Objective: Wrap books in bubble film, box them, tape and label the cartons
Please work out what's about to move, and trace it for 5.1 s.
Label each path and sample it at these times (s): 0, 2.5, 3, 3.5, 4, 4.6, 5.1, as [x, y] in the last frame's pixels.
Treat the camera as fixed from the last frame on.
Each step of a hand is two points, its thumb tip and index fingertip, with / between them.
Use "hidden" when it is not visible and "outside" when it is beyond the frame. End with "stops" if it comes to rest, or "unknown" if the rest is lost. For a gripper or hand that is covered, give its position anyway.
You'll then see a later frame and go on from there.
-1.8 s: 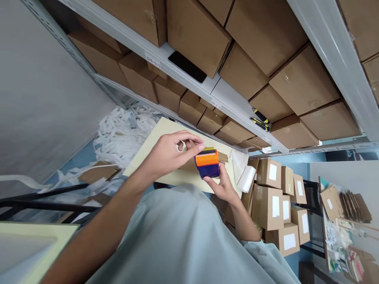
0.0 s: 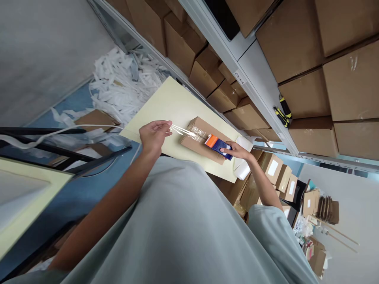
orange and blue tape dispenser: [219, 146] hidden [260, 115] [263, 78] [265, 82] stops
brown cardboard carton: [204, 140] [208, 144] [211, 147] [211, 147] [213, 146] [211, 145] [204, 125]
left hand: [172, 122]/[168, 124] [195, 131]/[191, 122] [252, 125]/[260, 117] [244, 111]/[251, 100] [201, 136]/[191, 125] [198, 134]/[193, 128] [176, 126]/[178, 119]

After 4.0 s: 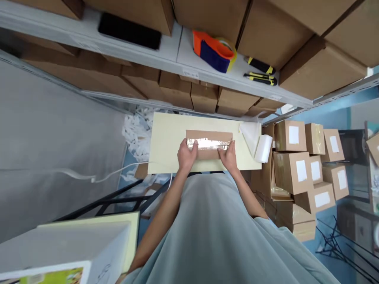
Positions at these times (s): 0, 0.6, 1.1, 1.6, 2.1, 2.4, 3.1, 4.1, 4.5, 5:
orange and blue tape dispenser: [214, 52] [214, 52] [214, 52] [214, 52] [206, 49] [204, 49] [191, 137] [164, 184] [187, 185] [208, 184]
brown cardboard carton: [209, 145] [209, 145] [193, 132] [176, 138] [172, 139] stops
left hand: [195, 142]/[184, 138] [193, 142]/[188, 139] [172, 145]/[171, 138] [154, 143]/[137, 130] [156, 78]/[137, 38] [152, 106]/[148, 88] [172, 159]/[174, 152] [93, 213]/[106, 208] [148, 200]/[152, 186] [189, 187]/[192, 187]
right hand: [220, 148]/[232, 140] [227, 141]/[229, 135] [217, 148]/[217, 141] [205, 143]/[214, 133] [209, 63]/[210, 52] [201, 67]/[205, 56] [182, 158]/[184, 143] [175, 197]/[176, 189] [194, 200]/[195, 189] [213, 196]/[216, 185]

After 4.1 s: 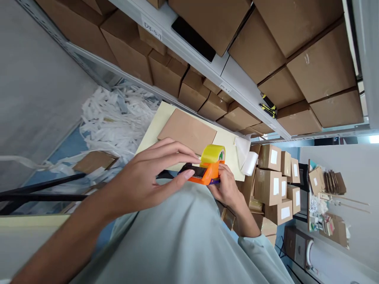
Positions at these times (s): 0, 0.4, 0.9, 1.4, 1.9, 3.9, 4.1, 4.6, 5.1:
orange and blue tape dispenser: [207, 167] [217, 174] [212, 184] [227, 167] [223, 160] [208, 158] [201, 161] [205, 174] [225, 156]
brown cardboard carton: [187, 134] [187, 134] [187, 134] [187, 134] [187, 134] [195, 139] [189, 139] [193, 143] [198, 146]
left hand: [190, 169]/[203, 167] [207, 175]/[209, 165] [199, 182]/[200, 183] [188, 162]/[187, 165] [187, 151]/[187, 150] [193, 145]/[180, 127] [210, 131]/[196, 118] [211, 146]/[204, 130] [215, 157]/[212, 141]
right hand: [204, 184]/[207, 176] [215, 191]/[218, 181] [217, 195]/[219, 186] [226, 175]/[230, 170] [222, 168]/[225, 165] [213, 163]/[209, 159] [205, 167]/[201, 163] [211, 178]/[205, 175] [227, 162]/[226, 157]

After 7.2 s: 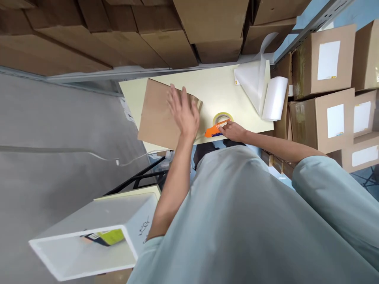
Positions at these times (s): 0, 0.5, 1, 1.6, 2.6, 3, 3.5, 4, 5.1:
orange and blue tape dispenser: [219, 127] [210, 138] [233, 101] [196, 76] outside stops
brown cardboard carton: [168, 114] [167, 121] [170, 127] [160, 132] [149, 133] [174, 123] [176, 124] [176, 123] [173, 124]
left hand: [193, 104]/[185, 91] [200, 117]/[201, 115] [207, 126]/[209, 126] [200, 125]/[207, 123] [168, 105]/[165, 84] [195, 125]/[194, 116] [197, 126]/[192, 117] [198, 125]/[193, 116] [199, 124]/[196, 115]
right hand: [226, 131]/[219, 127] [217, 141]/[210, 138] [236, 111]/[236, 102] [189, 83]/[198, 83] outside [218, 128]/[221, 125] [203, 123]/[205, 120] [206, 115]/[206, 112] [199, 112]/[202, 114]

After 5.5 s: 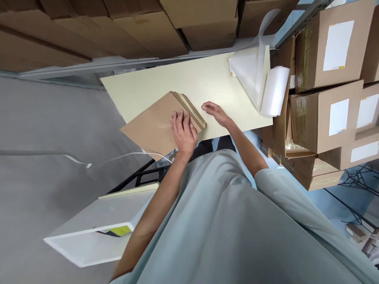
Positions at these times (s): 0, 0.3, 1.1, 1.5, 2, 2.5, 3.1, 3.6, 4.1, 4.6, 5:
brown cardboard carton: [164, 125] [163, 125] [155, 131] [144, 136] [148, 116] [152, 109] [169, 107] [177, 99] [174, 95] [170, 103] [169, 104]
left hand: [193, 124]/[189, 113] [192, 123]/[188, 113] [182, 119]/[182, 103] [117, 84]/[133, 83] [133, 114]/[129, 108] [115, 110]/[115, 104] unknown
right hand: [199, 106]/[199, 108] [190, 103]/[193, 101] [197, 109]/[190, 114] [190, 123]/[183, 121] [170, 105]/[179, 101] [193, 103]/[191, 104] [201, 114]/[201, 102] [203, 101]/[203, 96] [208, 117]/[205, 106] [254, 53]/[268, 45] [260, 70]/[256, 67]

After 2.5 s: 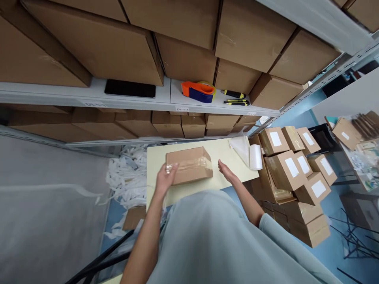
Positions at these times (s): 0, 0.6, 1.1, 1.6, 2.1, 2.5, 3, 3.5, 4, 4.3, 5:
brown cardboard carton: [189, 165] [201, 162] [203, 159] [200, 158] [200, 161] stops
right hand: [217, 159]/[212, 161] [221, 165]/[219, 159] [222, 158]/[220, 156] [222, 168]/[220, 162] [242, 138]/[247, 135] [247, 144]/[245, 143] [236, 176]/[234, 174] [241, 146]/[241, 145] [238, 144]/[240, 142] [237, 144]/[238, 142] [238, 137]/[237, 139]

